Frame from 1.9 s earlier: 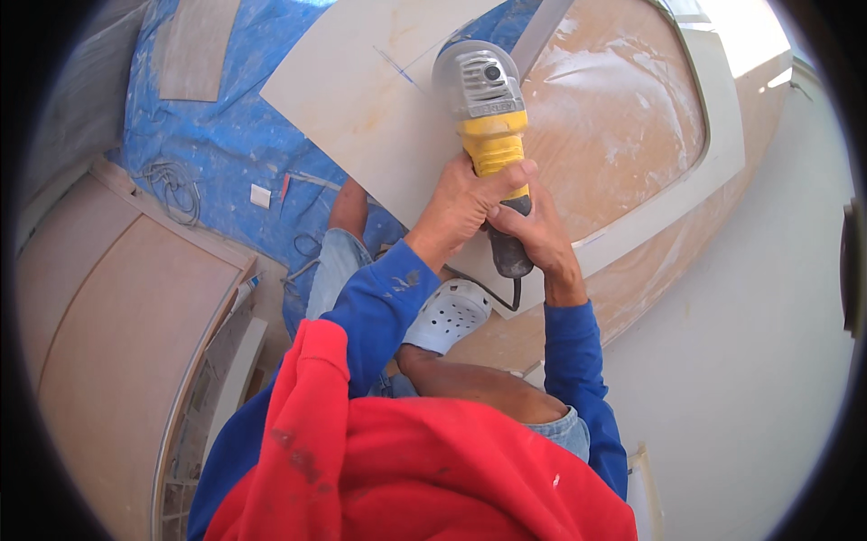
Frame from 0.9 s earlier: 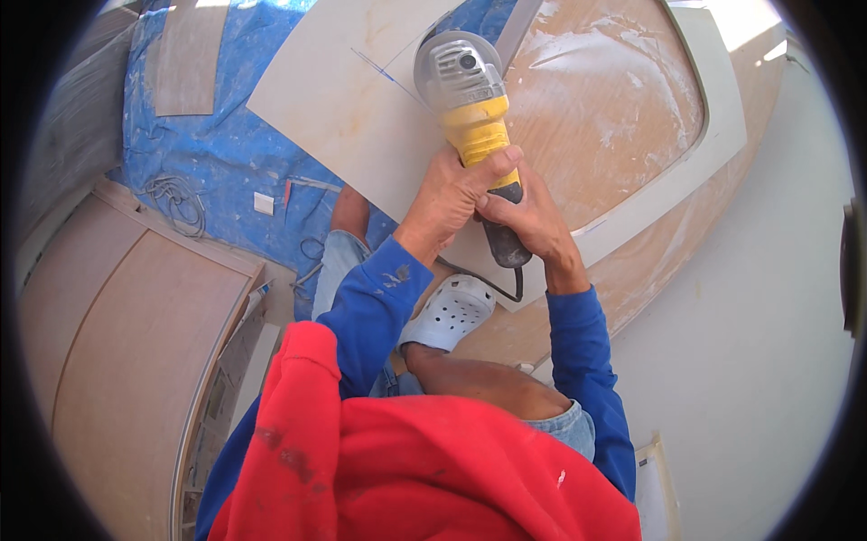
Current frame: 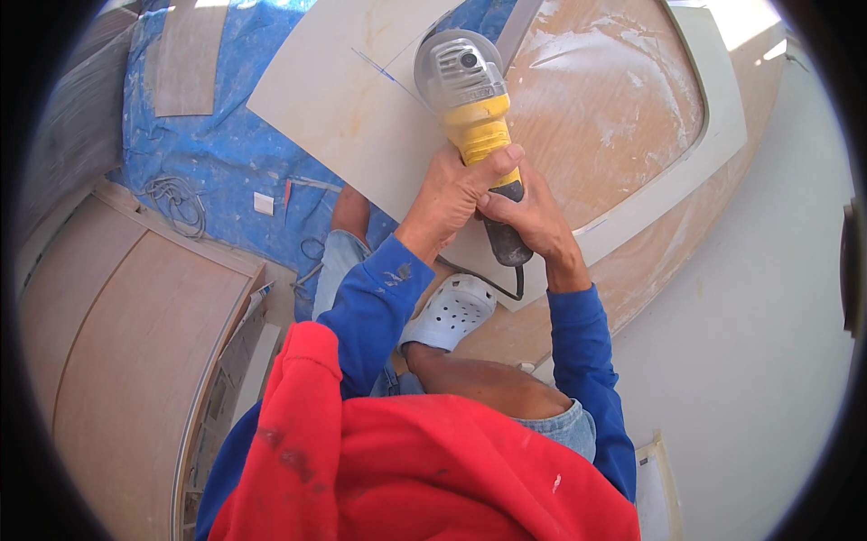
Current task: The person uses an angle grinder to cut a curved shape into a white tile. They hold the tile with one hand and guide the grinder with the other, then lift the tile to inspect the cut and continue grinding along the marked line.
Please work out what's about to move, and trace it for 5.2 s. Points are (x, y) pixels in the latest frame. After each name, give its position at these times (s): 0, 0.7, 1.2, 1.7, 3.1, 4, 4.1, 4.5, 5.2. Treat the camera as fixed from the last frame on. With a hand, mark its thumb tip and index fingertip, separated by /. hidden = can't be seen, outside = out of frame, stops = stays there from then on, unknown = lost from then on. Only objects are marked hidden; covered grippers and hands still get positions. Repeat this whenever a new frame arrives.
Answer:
yellow angle grinder: (480, 133) (481, 133) (481, 133) (481, 134) (612, 264) (643, 298) (641, 289) (636, 269) (640, 284)
left hand: (516, 152)/(506, 142) (515, 150)/(506, 146) (516, 149)/(507, 145) (516, 148)/(507, 147) (575, 220)/(592, 232) (565, 323)/(553, 306) (512, 317)/(504, 303) (325, 238)/(333, 232) (293, 45)/(292, 61)

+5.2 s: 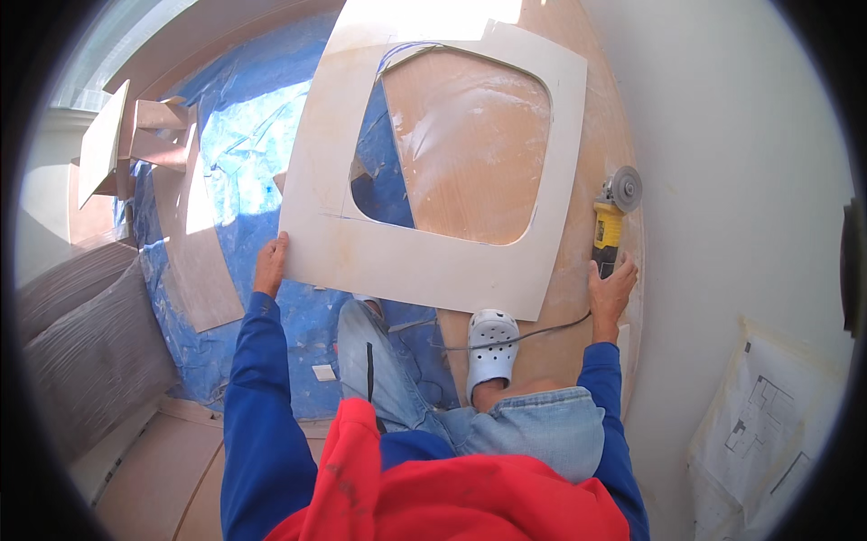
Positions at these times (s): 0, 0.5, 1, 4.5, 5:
large white tile with rounded cutout: (341, 241) (341, 237) (305, 221) outside outside
left hand: (283, 231)/(288, 244) (286, 217)/(298, 241) (253, 197)/(266, 223) unknown
right hand: (590, 266)/(622, 255) (485, 334)/(485, 287) (448, 314)/(444, 280) unknown

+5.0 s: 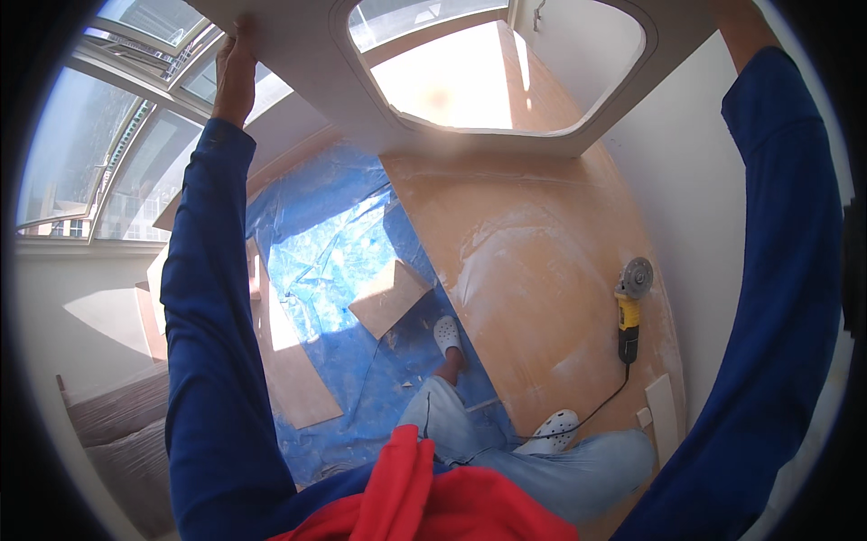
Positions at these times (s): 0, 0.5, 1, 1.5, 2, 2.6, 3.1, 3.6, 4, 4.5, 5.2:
large white tile with rounded cutout: (309, 41) (323, 59) (308, 46) (325, 74) (288, 97) (332, 190) (337, 198) (345, 198) (348, 198) (341, 193) (333, 211)
left hand: (242, 19)/(261, 21) (245, 27)/(265, 22) (245, 42)/(275, 37) (272, 66)/(283, 65) (270, 144)/(293, 153) (325, 238)/(343, 256) (331, 241)/(348, 259) (338, 237)/(350, 256) (349, 270)/(365, 278) (347, 265)/(367, 270) (354, 288)/(371, 289)

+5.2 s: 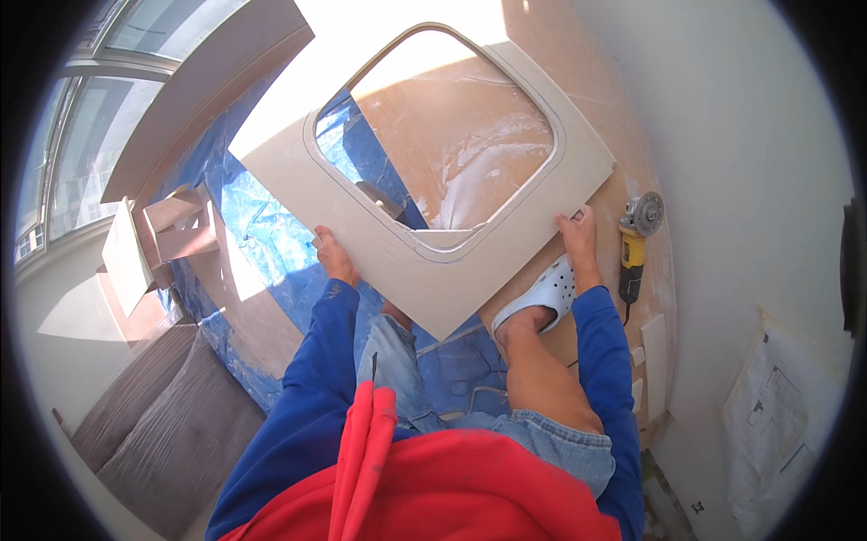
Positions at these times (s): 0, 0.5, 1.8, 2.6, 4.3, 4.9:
yellow angle grinder: (633, 250) (633, 250) (630, 247) (575, 241) (477, 258) (460, 258)
large white tile with rounded cutout: (282, 138) (305, 157) (310, 209) (344, 200) (322, 224) (322, 224)
left hand: (315, 225)/(335, 223) (352, 237)/(374, 235) (381, 271)/(397, 257) (419, 272)/(432, 279) (450, 225)/(491, 225) (435, 224)/(478, 215)
right hand: (555, 214)/(567, 205) (581, 194)/(593, 184) (612, 268)/(641, 256) (572, 285)/(585, 256) (496, 277)/(473, 271) (470, 288)/(462, 276)

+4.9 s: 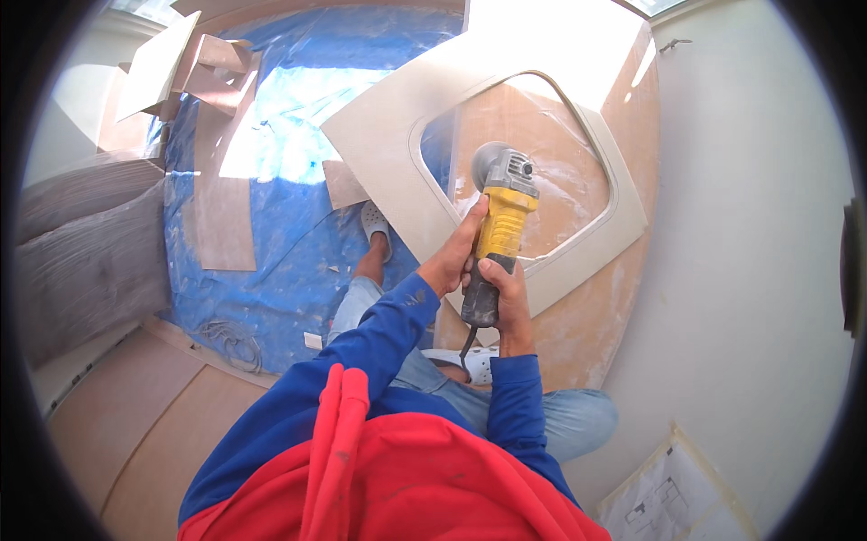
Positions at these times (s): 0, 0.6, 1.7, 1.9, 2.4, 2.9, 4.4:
yellow angle grinder: (503, 227) (454, 184) stops
left hand: (484, 197)/(511, 214) (473, 194)/(469, 193) (467, 183)/(466, 192) stops
right hand: (481, 261)/(474, 251) (441, 221)/(442, 212) (437, 214)/(442, 209) stops

